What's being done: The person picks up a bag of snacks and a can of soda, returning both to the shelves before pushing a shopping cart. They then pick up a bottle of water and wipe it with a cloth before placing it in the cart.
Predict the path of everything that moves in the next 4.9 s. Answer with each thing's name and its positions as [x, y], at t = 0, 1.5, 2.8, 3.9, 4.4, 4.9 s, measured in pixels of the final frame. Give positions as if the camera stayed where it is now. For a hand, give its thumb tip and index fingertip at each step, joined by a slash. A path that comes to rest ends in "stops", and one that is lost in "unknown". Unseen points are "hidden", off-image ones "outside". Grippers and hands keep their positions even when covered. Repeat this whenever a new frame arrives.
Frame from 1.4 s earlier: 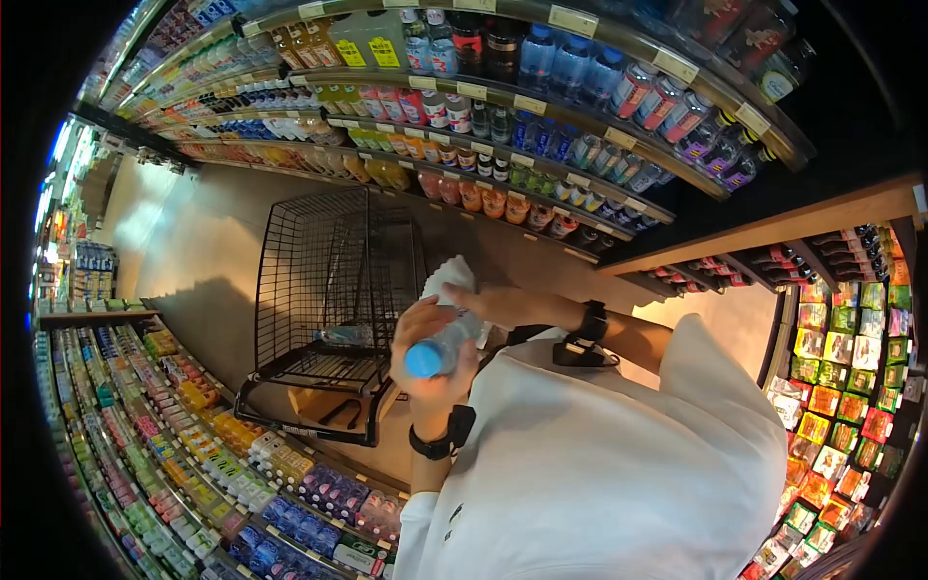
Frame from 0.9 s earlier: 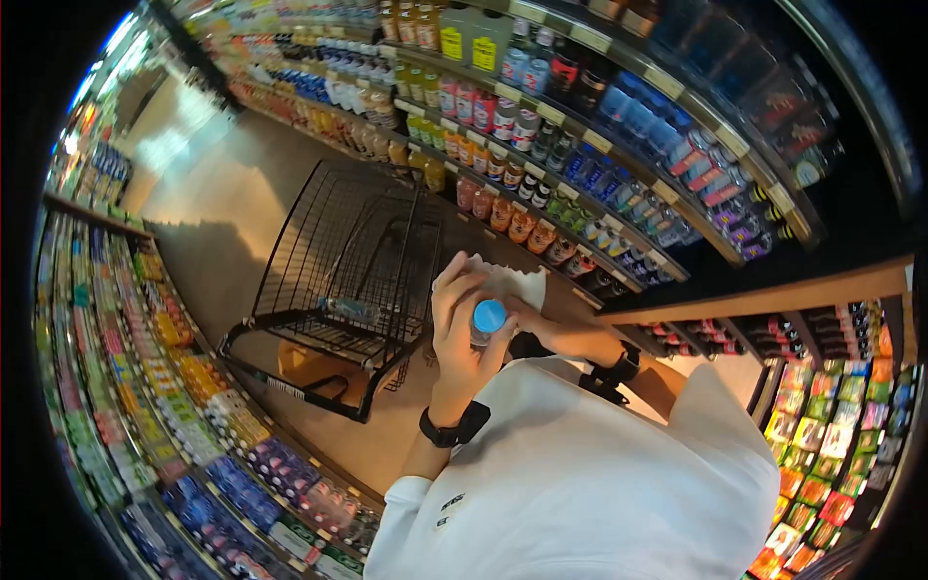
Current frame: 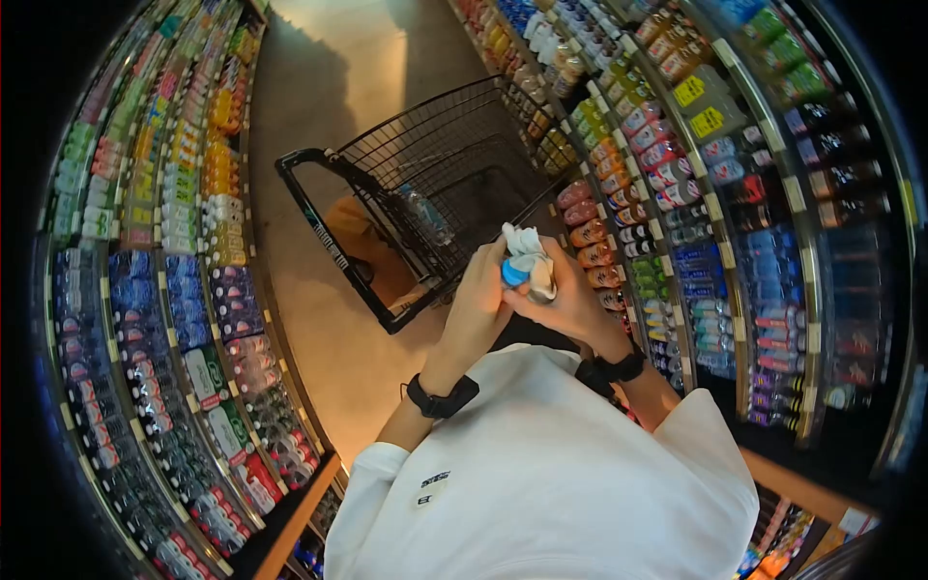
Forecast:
white cloth: [528, 249] [502, 232] [684, 481] [689, 469] [723, 440] [699, 435]
water bottle with blue cap: [519, 274] [444, 238] stops
water bottle with blue cap: hidden hidden [728, 382] [724, 394] [727, 441] [700, 433]
left hand: [523, 290]/[513, 234] [414, 289]/[412, 278] [720, 391]/[732, 368] [721, 398]/[728, 387] [727, 444]/[736, 432] [738, 423]/[743, 407]
right hand: [508, 294]/[521, 250] [499, 242]/[497, 225] [686, 481]/[684, 476] [686, 473]/[686, 466] [722, 442]/[719, 428] [701, 433]/[681, 413]

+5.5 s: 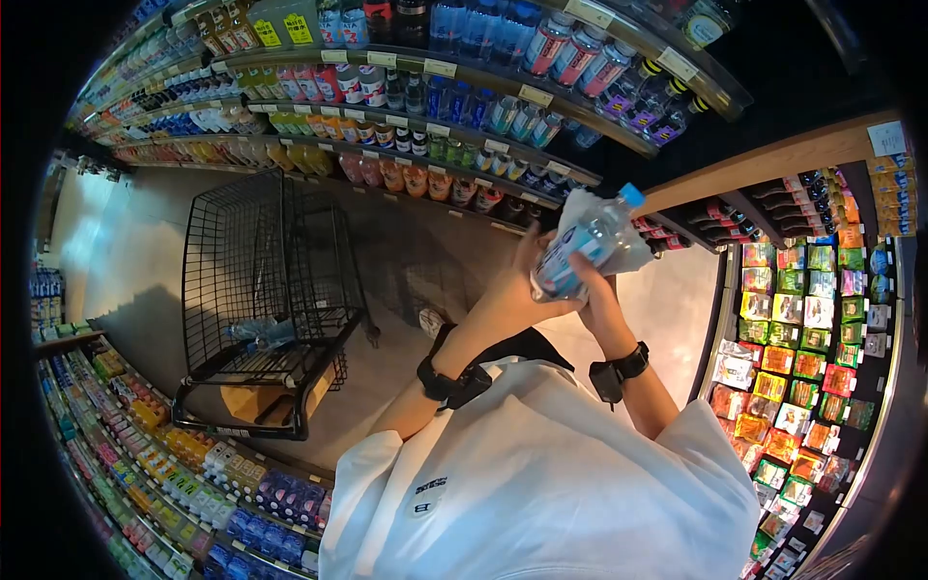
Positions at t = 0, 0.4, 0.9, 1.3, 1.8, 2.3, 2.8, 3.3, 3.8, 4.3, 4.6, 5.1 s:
white cloth: [616, 244] [688, 255] [751, 300] [760, 299] [732, 319] [678, 291] [589, 280] [514, 279] [443, 296] [453, 116] [422, 105] [339, 160]
water bottle with blue cap: [583, 246] [636, 289] [689, 306] [700, 320] [700, 292] [670, 293] [635, 330] [448, 305] [412, 303] [413, 192] [395, 209] [341, 263]
left hand: [572, 297]/[544, 223] [618, 334]/[610, 303] [673, 333]/[686, 289] [680, 360]/[679, 337] [716, 336]/[719, 274] [707, 273]/[704, 263] [673, 334]/[677, 316] [410, 300]/[418, 284] [399, 302]/[395, 277] [433, 226]/[389, 181] [420, 230]/[402, 220] [351, 296]/[326, 276]
right hand: [571, 258]/[567, 231] [684, 253]/[659, 246] [743, 299]/[721, 272] [753, 334]/[732, 290] [702, 308]/[702, 290] [682, 295]/[656, 277] [619, 299]/[594, 272] [509, 288]/[481, 284] [408, 362]/[382, 278] [407, 165]/[385, 157] [390, 142]/[368, 156] [296, 218]/[287, 226]

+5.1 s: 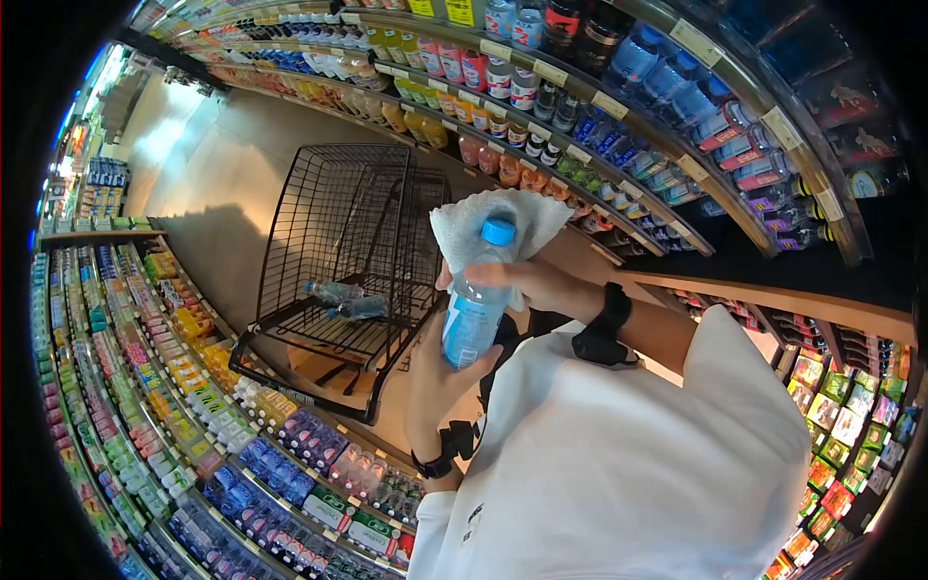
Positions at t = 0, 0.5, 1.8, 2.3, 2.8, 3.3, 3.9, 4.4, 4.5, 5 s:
white cloth: [525, 220] [345, 310] [318, 197] [325, 210] [364, 277] [466, 281] [625, 332] [715, 386] [720, 402] [697, 449]
water bottle with blue cap: [477, 296] [406, 341] [331, 291] [347, 245] [382, 290] [394, 297] stops
left hand: [496, 353]/[469, 318] [388, 413]/[377, 380] [320, 323]/[285, 290] [304, 328]/[279, 309] [315, 363]/[304, 350] [375, 353]/[371, 341] [540, 342]/[571, 303] [707, 273]/[711, 266] [713, 257]/[715, 247] [732, 219]/[729, 206]
right hand: [469, 275]/[447, 268] [340, 347]/[338, 342] [298, 228]/[319, 233] [333, 231]/[343, 218] [382, 282]/[375, 271] [476, 299]/[480, 280] [623, 347]/[630, 320] [712, 391]/[712, 384] [717, 407]/[715, 403] [697, 449]/[694, 446]

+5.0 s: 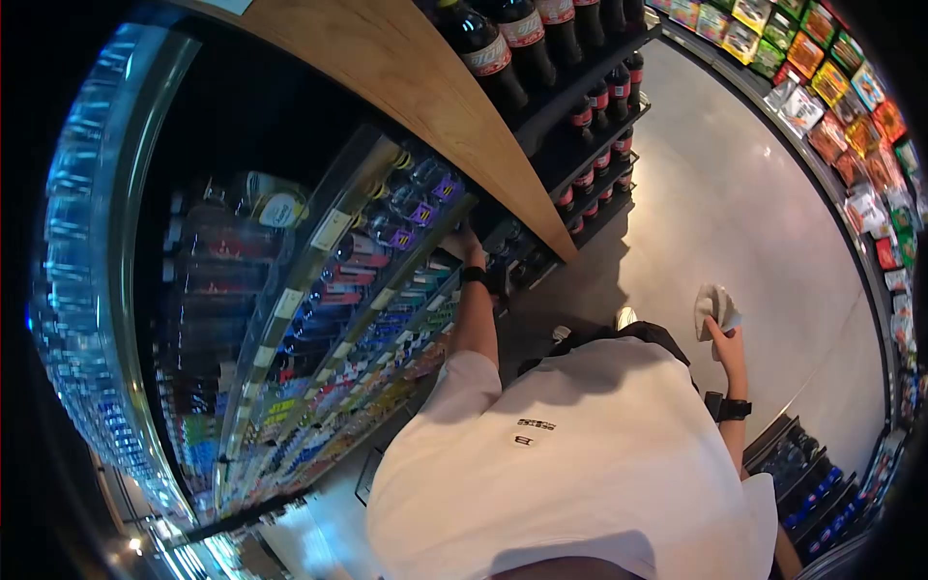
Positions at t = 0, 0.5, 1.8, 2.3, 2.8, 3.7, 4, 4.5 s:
white cloth: [713, 312] [714, 330] [577, 270] [607, 309] [658, 366] [618, 496] [646, 492] [622, 540]
water bottle with blue cap: hidden hidden [541, 306] [681, 317] [635, 403] [610, 516] [618, 521] [618, 535]
left hand: [459, 213]/[445, 215] [459, 215]/[449, 220] [563, 307]/[536, 276] [707, 322]/[673, 276] [648, 405]/[600, 355] [625, 541]/[601, 518] [626, 542]/[591, 518] [626, 547]/[628, 515]
right hand: [709, 317]/[711, 312] [705, 338]/[714, 329] [573, 292]/[558, 273] [656, 297]/[626, 298] [639, 434]/[611, 362] [619, 518]/[592, 493] [629, 511]/[603, 489] [625, 556]/[599, 542]

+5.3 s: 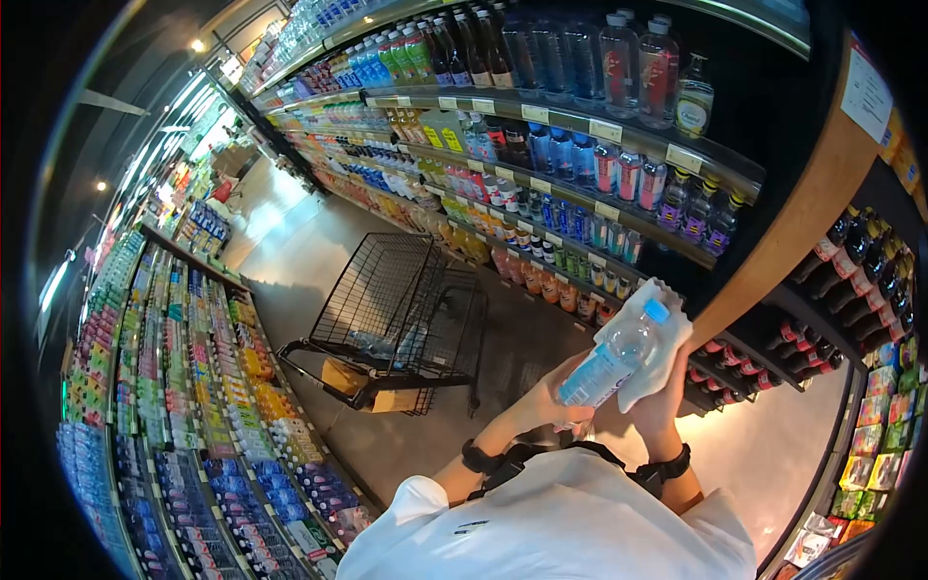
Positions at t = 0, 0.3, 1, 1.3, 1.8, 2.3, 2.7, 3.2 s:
white cloth: [655, 341] [617, 307] [457, 345] [413, 356] [370, 321] [393, 262] [418, 247] [458, 288]
water bottle with blue cap: [612, 360] [591, 348] [430, 351] [345, 332] [335, 309] [346, 274] [371, 291] [374, 295]
left hand: [591, 416]/[598, 360] [573, 409]/[589, 381] [432, 309]/[443, 299] [365, 321]/[361, 318] [359, 308]/[350, 301] [359, 271]/[352, 268] [362, 290]/[365, 303] [382, 298]/[388, 301]
right hand: [683, 346]/[652, 320] [629, 344]/[608, 307] [434, 358]/[439, 335] [392, 326]/[391, 331] [367, 316]/[374, 321] [390, 245]/[394, 266] [414, 231]/[421, 250] [455, 269]/[462, 285]

